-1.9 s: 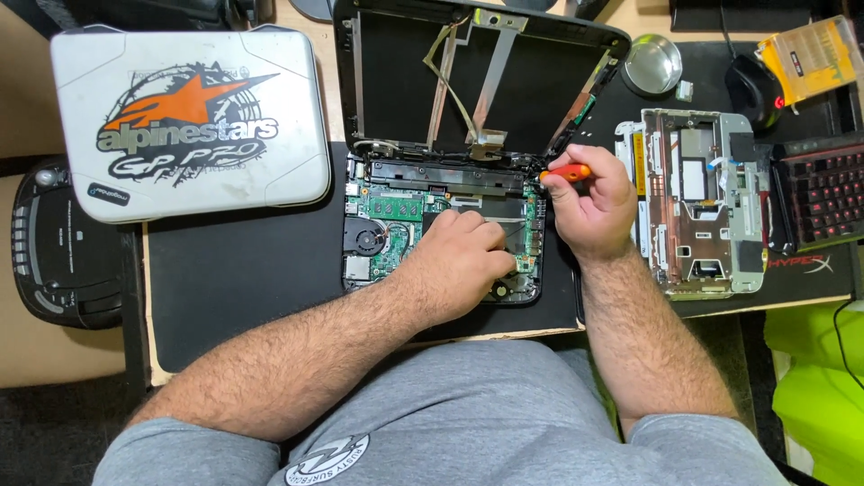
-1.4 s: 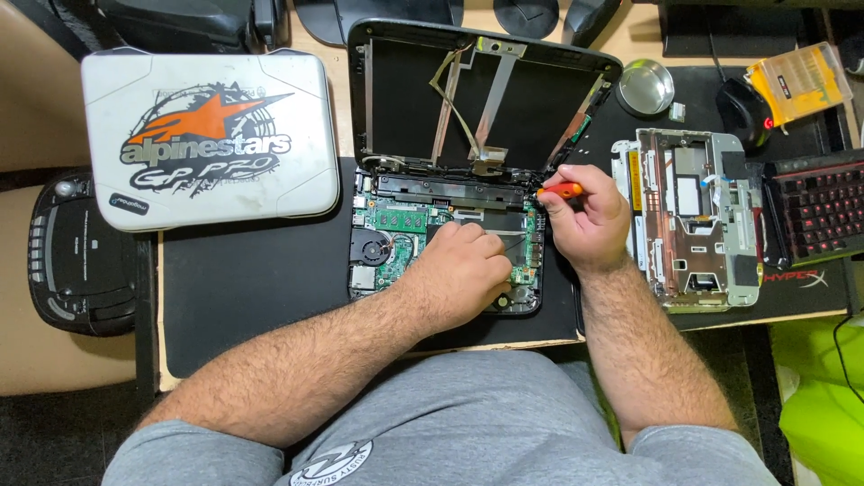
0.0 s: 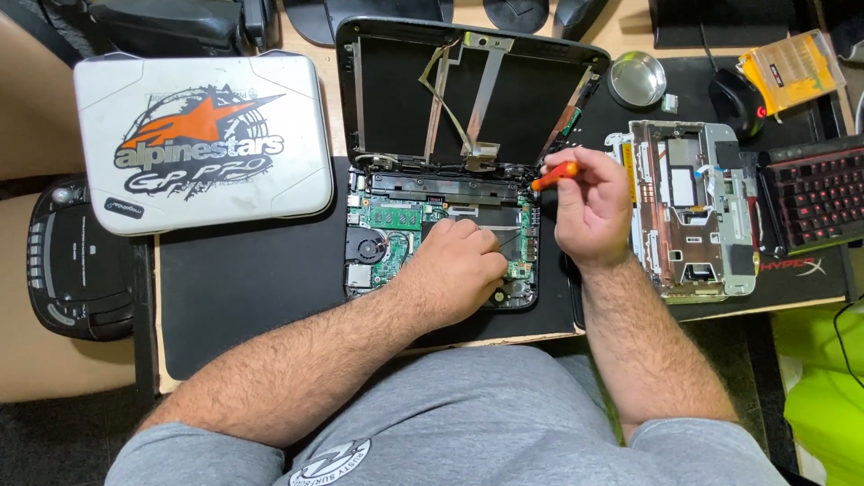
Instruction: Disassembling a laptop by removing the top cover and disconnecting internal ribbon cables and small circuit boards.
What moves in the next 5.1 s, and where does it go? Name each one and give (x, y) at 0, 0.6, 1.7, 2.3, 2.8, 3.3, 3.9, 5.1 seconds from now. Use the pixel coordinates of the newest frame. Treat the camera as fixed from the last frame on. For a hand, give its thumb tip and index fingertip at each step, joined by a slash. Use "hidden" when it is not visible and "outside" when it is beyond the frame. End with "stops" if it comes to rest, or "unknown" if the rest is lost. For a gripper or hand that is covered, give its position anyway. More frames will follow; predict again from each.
right hand: (563, 175)/(573, 150) (571, 176)/(558, 165) (563, 175)/(554, 162) (549, 175)/(573, 154) (560, 178)/(556, 163) (546, 177)/(554, 157) (543, 176)/(555, 156) (563, 183)/(574, 164)

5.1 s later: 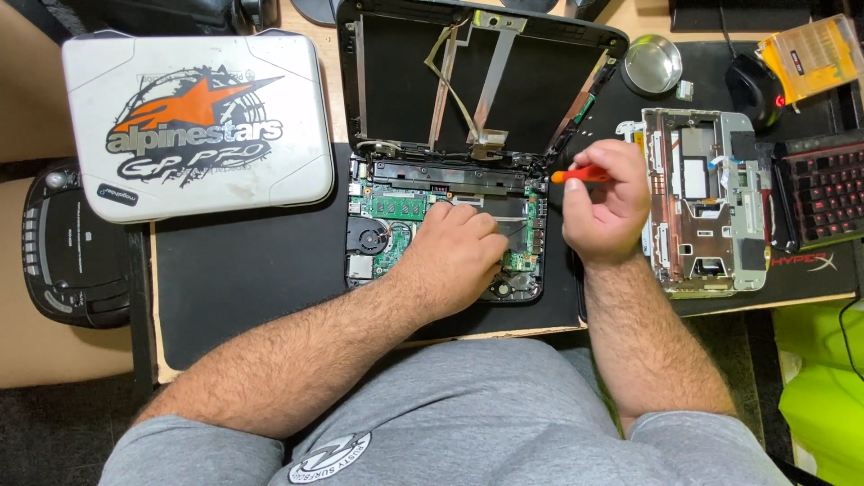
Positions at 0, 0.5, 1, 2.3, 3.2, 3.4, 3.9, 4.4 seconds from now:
orange-handled screwdriver: (574, 175) (563, 219) hidden hidden (546, 261) (534, 263) (527, 265) (520, 266)
left hand: (494, 266)/(495, 248) (506, 248)/(509, 235) (523, 283)/(514, 277) (503, 282)/(490, 265) (491, 264)/(493, 254) (493, 268)/(491, 268) (493, 271)/(481, 264) (492, 265)/(488, 253)
right hand: (573, 172)/(586, 153) (560, 219)/(594, 200) (542, 282)/(533, 278) (591, 149)/(589, 148) (554, 268)/(556, 268) (535, 267)/(539, 266) (533, 267)/(533, 267) (521, 266)/(525, 268)

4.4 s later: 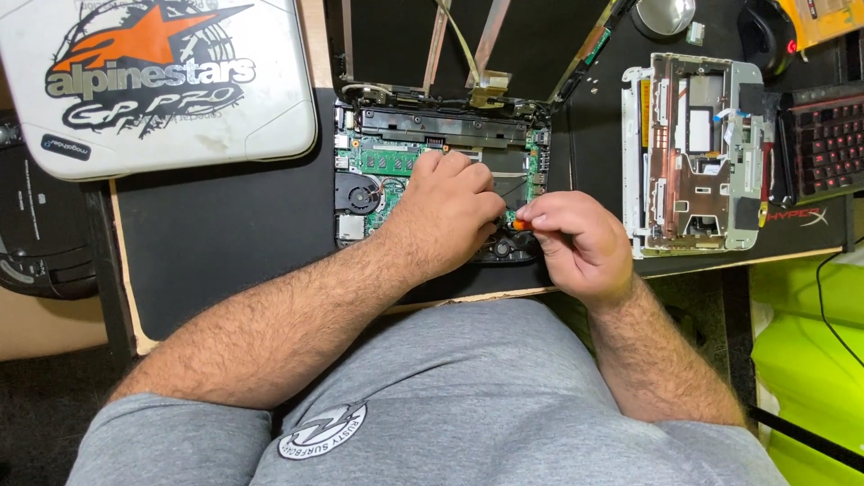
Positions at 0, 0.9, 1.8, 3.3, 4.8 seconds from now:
orange-handled screwdriver: (524, 224) (529, 226) hidden (541, 221) (544, 210)
left hand: (491, 224)/(487, 212) (509, 210)/(492, 219) (529, 234)/(530, 218) (515, 245)/(505, 213) (494, 225)/(494, 216)
right hand: (525, 224)/(529, 226) (533, 243)/(537, 234) (566, 228)/(534, 229) (533, 234)/(545, 211) (544, 216)/(548, 194)

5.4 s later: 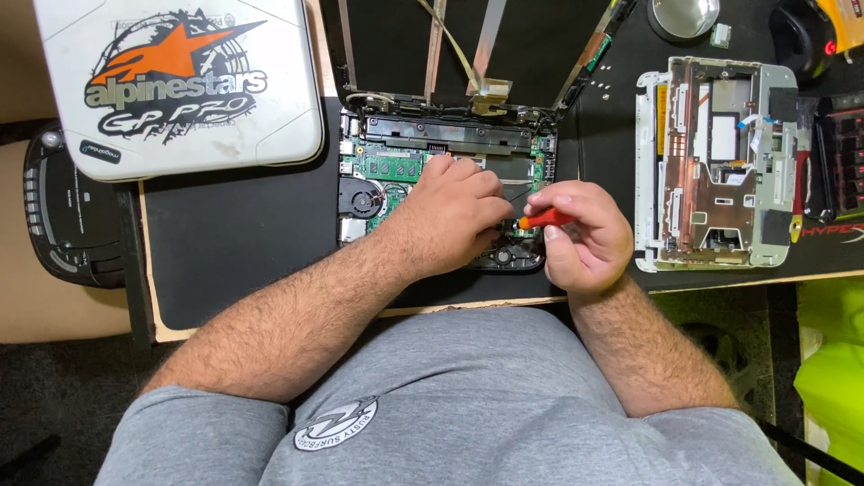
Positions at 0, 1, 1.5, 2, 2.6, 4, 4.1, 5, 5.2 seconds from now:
small green L-shaped circuit board: (541, 180) (541, 180) (541, 180) (541, 180) (541, 180) (529, 198) (527, 198) (523, 200) (519, 195)
left hand: (494, 233)/(495, 217) (513, 243)/(501, 239) (507, 230)/(501, 232) (505, 232)/(504, 232) (498, 229)/(493, 223) (490, 237)/(491, 219) (497, 244)/(493, 215) (496, 226)/(498, 219) (503, 231)/(498, 227)
right hand: (547, 226)/(553, 206) (517, 242)/(512, 236) (511, 233)/(510, 233) (510, 233)/(509, 235) (608, 98)/(598, 98) (526, 242)/(520, 220) (525, 242)/(522, 220) (527, 246)/(520, 231) (519, 248)/(513, 228)

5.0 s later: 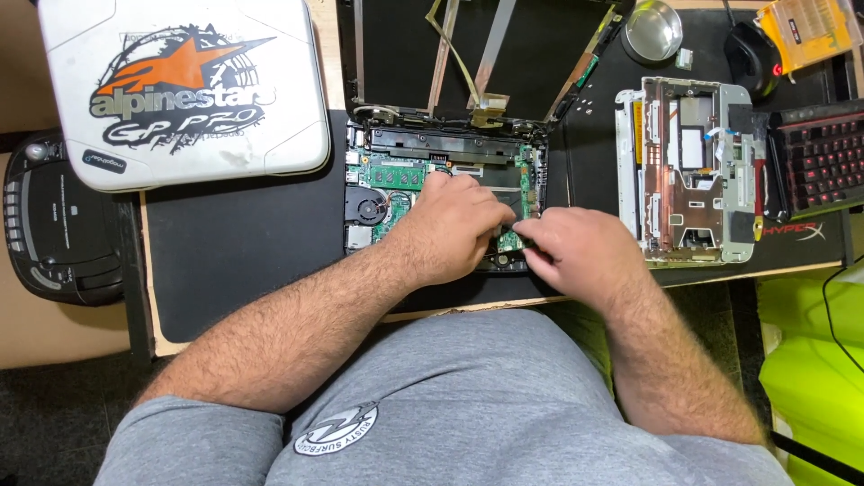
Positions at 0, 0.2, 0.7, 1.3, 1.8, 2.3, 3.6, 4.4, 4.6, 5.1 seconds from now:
orange-handled screwdriver: hidden hidden (559, 252) (548, 268) (538, 275) hidden hidden (686, 242) (661, 243) (625, 258)
small green L-shaped circuit board: (527, 203) (523, 198) (505, 216) (476, 255) (468, 268) (471, 269) (468, 289) (626, 185) (613, 191) (607, 201)
left hand: (500, 229)/(501, 222) (508, 233)/(501, 230) (516, 237)/(511, 230) (509, 277)/(500, 258) (497, 283)/(492, 269) (500, 264)/(499, 255) (503, 259)/(501, 252) (497, 247)/(491, 235) stops
right hand: (527, 248)/(519, 234) (519, 250)/(513, 231) (525, 242)/(523, 236) (514, 261)/(518, 258) (506, 270)/(510, 268) (513, 270)/(513, 265) (518, 278)/(513, 277) (650, 226)/(649, 211) (631, 228)/(628, 214) (602, 258)/(601, 231)

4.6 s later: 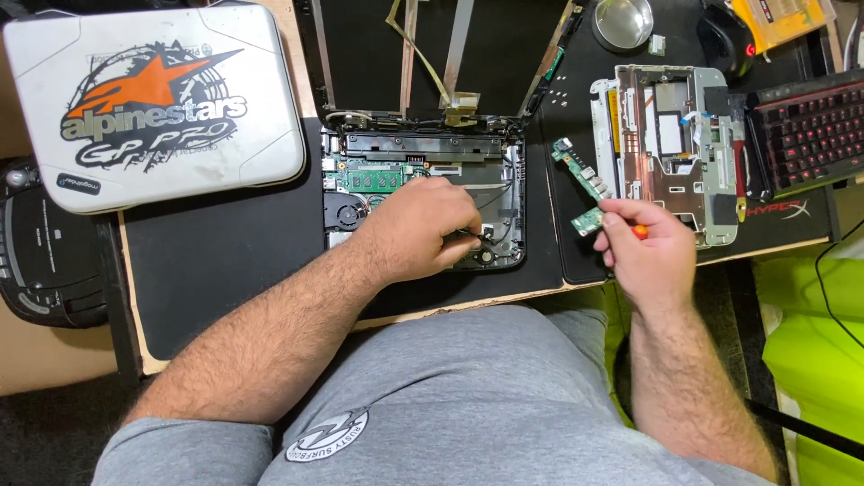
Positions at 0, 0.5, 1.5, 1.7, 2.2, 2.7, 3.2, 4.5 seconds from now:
orange-handled screwdriver: (639, 231) (607, 248) hidden hidden hidden hidden hidden (722, 189)
small green L-shaped circuit board: (586, 182) (583, 192) (697, 103) (675, 100) stops
left hand: (477, 241)/(471, 233) (475, 243)/(470, 236) (477, 250)/(471, 242) (477, 249)/(471, 241) (467, 246)/(466, 224) (456, 230)/(450, 222) (345, 178)/(351, 173) (427, 238)/(425, 209)
right hand: (609, 218)/(604, 204) (584, 249)/(581, 223) (676, 174)/(681, 138) (671, 162)/(664, 132) (633, 168)/(640, 147) (496, 247)/(498, 227) (483, 237)/(482, 225) (687, 173)/(692, 161)

